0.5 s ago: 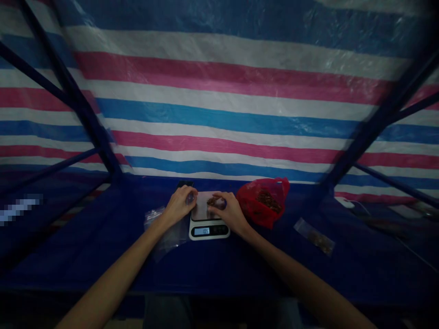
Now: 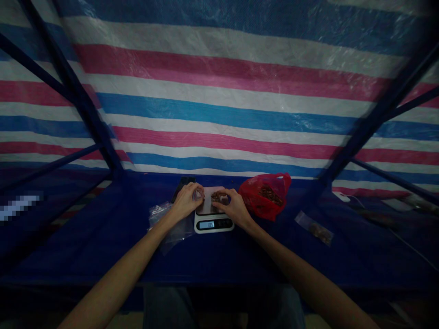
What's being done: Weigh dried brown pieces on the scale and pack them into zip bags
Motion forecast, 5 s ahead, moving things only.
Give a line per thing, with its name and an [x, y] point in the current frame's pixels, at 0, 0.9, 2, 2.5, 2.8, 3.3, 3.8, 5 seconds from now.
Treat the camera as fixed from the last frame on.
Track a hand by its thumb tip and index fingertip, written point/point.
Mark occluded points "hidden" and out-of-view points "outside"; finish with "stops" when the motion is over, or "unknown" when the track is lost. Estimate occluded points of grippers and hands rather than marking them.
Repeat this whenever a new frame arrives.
small clear plastic cup: [217, 200] [200, 189] [235, 203] hidden hidden hidden hidden hidden
clear zip bag for brown pieces: [198, 195] [193, 192] [212, 194] [229, 200] [228, 199] [229, 200] [230, 199] [235, 210]
left hand: [201, 198]/[203, 193] [202, 196]/[203, 188] [219, 183]/[213, 185] [231, 189]/[229, 191] [225, 187]/[226, 194] [226, 188]/[225, 195] [224, 188]/[223, 195] [232, 195]/[230, 204]
right hand: [214, 203]/[213, 196] [202, 192]/[195, 185] [238, 190]/[233, 193] [236, 190]/[236, 197] [236, 190]/[236, 198] [235, 192]/[236, 199] [236, 191]/[237, 198] [235, 196]/[236, 203]

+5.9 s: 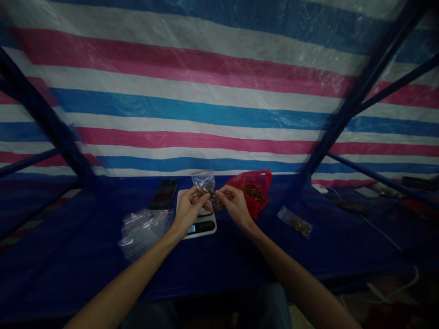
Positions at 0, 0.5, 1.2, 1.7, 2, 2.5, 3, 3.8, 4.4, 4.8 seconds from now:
clear zip bag for brown pieces: [204, 189] [205, 190] [297, 218] [298, 222] stops
empty clear zip bag: hidden hidden hidden [156, 228] [155, 228] [161, 216] [195, 192] [197, 202] stops
left hand: [212, 193]/[211, 191] [215, 196]/[211, 194] [150, 179]/[150, 173] [151, 230]/[152, 214] [156, 223]/[158, 211] [159, 207]/[166, 206] [202, 188]/[197, 187] [199, 200]/[197, 204] [200, 200]/[192, 205] [200, 204]/[194, 211]
right hand: [215, 191]/[218, 198] [216, 191]/[211, 193] [307, 207]/[307, 206] [287, 217]/[284, 211] [235, 220]/[222, 217] [216, 212]/[206, 212] [201, 190]/[201, 187] [207, 195]/[212, 205] [206, 203]/[208, 209] [202, 202]/[204, 209]

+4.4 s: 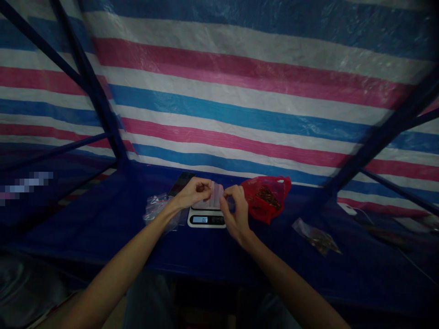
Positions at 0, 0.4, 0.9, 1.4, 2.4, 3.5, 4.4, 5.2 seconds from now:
empty clear zip bag: [215, 195] [216, 194] [215, 192] [217, 195] [215, 193] [203, 188] [199, 187] [194, 188]
left hand: [217, 195]/[208, 199] [216, 199]/[210, 204] [212, 194]/[208, 200] [214, 200]/[225, 180] [211, 201]/[219, 196] [208, 185]/[213, 182] [202, 184]/[207, 181] [195, 186]/[199, 185]
right hand: [222, 198]/[223, 204] [218, 197]/[219, 204] [220, 196]/[222, 190] [221, 190]/[231, 190] [216, 210]/[203, 206] [263, 208]/[255, 203] [261, 204]/[256, 201] [261, 207]/[253, 196]

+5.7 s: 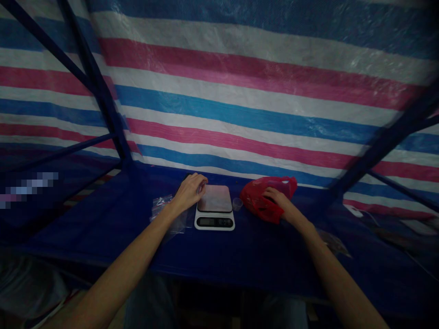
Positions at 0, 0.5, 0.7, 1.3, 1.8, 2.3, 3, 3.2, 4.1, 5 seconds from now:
right hand: [264, 204]/[259, 198] [267, 206]/[260, 196] [266, 207]/[260, 199] [264, 203]/[258, 200] [266, 200]/[261, 201] [266, 202]/[259, 194] [268, 194]/[262, 195] [269, 187]/[265, 188] [243, 199]/[235, 204] [236, 198]/[232, 201]

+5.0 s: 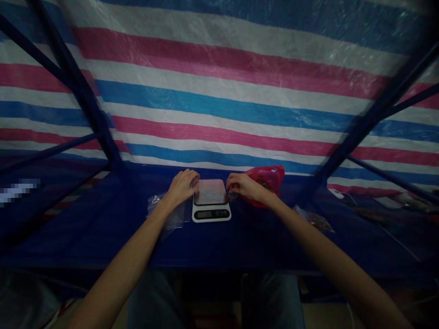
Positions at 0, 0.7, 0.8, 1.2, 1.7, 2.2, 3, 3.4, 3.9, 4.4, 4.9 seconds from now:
left hand: [197, 182]/[199, 181] [197, 182]/[200, 181] [197, 182]/[200, 181] [196, 181]/[200, 178] [176, 181]/[185, 178] [166, 187]/[170, 188] [171, 189]/[175, 191] [173, 190]/[177, 191] [173, 191]/[176, 192] [171, 188]/[175, 189] [171, 192]/[177, 184]
right hand: [231, 189]/[228, 192] [239, 207]/[235, 207] [238, 206]/[234, 205] [238, 199]/[236, 201] [265, 177]/[257, 177] [257, 188]/[251, 185] [261, 178]/[257, 178] [256, 175]/[252, 176] [232, 187]/[230, 188] [233, 189]/[231, 188] [276, 169]/[270, 164]

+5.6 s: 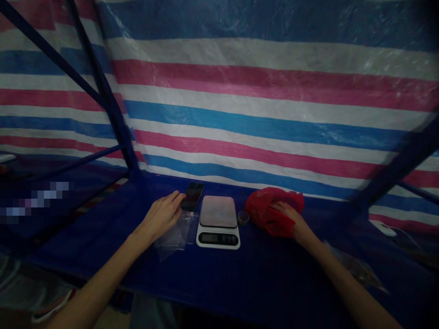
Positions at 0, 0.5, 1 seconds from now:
left hand: [179, 204]/[186, 196] [185, 220]/[191, 216] [182, 221]/[190, 215]
right hand: [275, 213]/[266, 206] [272, 207]/[267, 206] [258, 204]/[253, 205]

